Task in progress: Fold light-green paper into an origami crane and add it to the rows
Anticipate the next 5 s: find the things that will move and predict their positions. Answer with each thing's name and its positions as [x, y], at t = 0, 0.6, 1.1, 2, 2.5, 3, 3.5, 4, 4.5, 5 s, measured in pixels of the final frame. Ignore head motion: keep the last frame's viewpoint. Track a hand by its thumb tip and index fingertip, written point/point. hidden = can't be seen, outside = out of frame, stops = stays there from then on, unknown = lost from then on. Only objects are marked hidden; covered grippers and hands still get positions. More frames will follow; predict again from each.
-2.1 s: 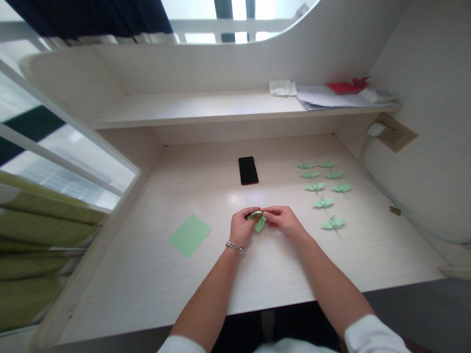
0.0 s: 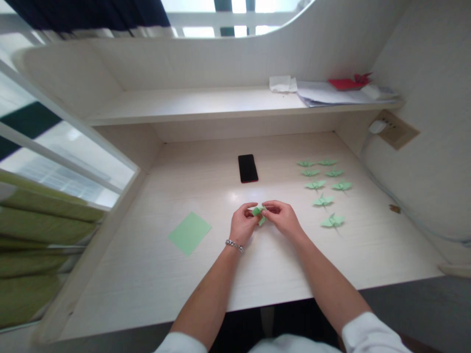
left hand: [264, 215]/[258, 205] [264, 215]/[259, 206] [264, 214]/[260, 206] [266, 218]/[261, 207] [265, 219]/[263, 208] [263, 216]/[264, 212] [263, 216]/[264, 217] [265, 219]/[264, 222] [262, 213]/[262, 210] [258, 215]/[262, 208]

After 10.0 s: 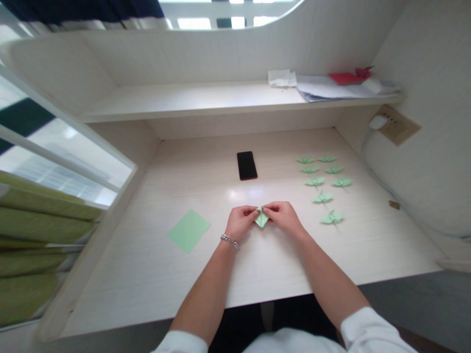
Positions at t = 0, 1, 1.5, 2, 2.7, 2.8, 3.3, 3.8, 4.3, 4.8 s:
partly folded light-green origami paper: [261, 218] [263, 212] [262, 211] [263, 214] [268, 222] [268, 223] [268, 224] [268, 223] [268, 225] [267, 227]
left hand: [261, 212]/[262, 210] [265, 214]/[262, 204] [267, 214]/[263, 205] [269, 217]/[267, 208] [268, 216]/[268, 218] [269, 217]/[268, 220] [268, 217]/[268, 218] [269, 219]/[268, 222] stops

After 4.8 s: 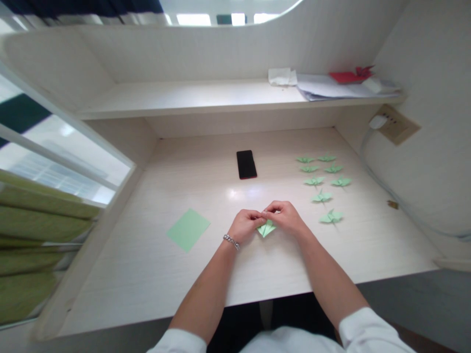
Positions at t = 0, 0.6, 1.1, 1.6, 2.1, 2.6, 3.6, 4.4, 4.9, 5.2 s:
partly folded light-green origami paper: [266, 227] [267, 226] [262, 214] [262, 214] [262, 213] [261, 214] [262, 213] [261, 208] [263, 209] [265, 207]
left hand: [266, 221]/[268, 222] [267, 222]/[266, 226] [261, 211]/[260, 208] [260, 211]/[259, 207] [262, 212]/[261, 207] [262, 212]/[260, 208] [260, 211]/[261, 207] [268, 216]/[261, 205] stops
right hand: [264, 215]/[264, 215] [268, 203]/[265, 208] [263, 210]/[262, 208] [265, 210]/[263, 206] [265, 209]/[263, 205] [265, 211]/[262, 207] [266, 209]/[264, 206] [266, 208]/[267, 202] [264, 210]/[266, 198] [266, 206]/[269, 197]

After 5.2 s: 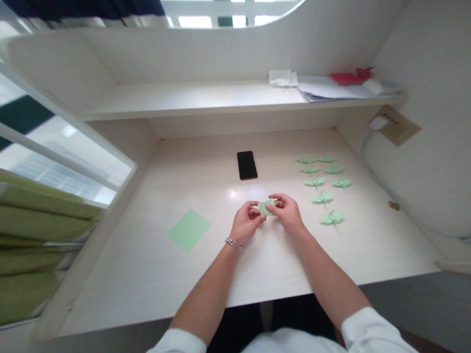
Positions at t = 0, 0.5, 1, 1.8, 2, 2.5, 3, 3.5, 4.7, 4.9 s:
partly folded light-green origami paper: [266, 208] [263, 214] [262, 209] [260, 205] [258, 203] [259, 204] [257, 203] [257, 204] [255, 207] [255, 207]
left hand: [268, 217]/[261, 205] [264, 212]/[257, 203] [263, 211]/[256, 200] [259, 207]/[252, 206] [261, 209]/[254, 203] [261, 209]/[258, 200] [259, 208]/[253, 193] [259, 209]/[254, 193] [259, 209]/[255, 200] [259, 211]/[254, 201]
right hand: [267, 207]/[269, 197] [263, 208]/[264, 211] [265, 204]/[265, 208] [266, 206]/[265, 203] [264, 208]/[261, 205] [262, 211]/[260, 203] [264, 208]/[260, 205] [264, 209]/[260, 204] [263, 210]/[258, 209] [267, 205]/[261, 202]

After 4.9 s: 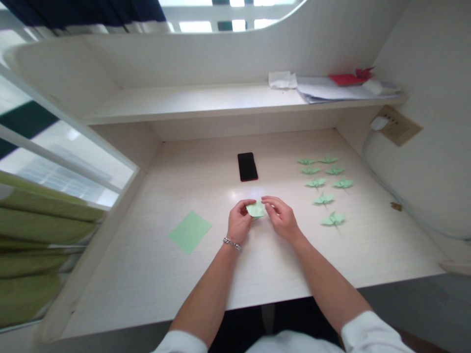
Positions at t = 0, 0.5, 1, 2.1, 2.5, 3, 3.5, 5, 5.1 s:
right hand: [268, 207]/[261, 203] [266, 210]/[264, 208] [265, 210]/[263, 211] [265, 206]/[265, 209] [261, 209]/[260, 208] [262, 215]/[259, 207] stops

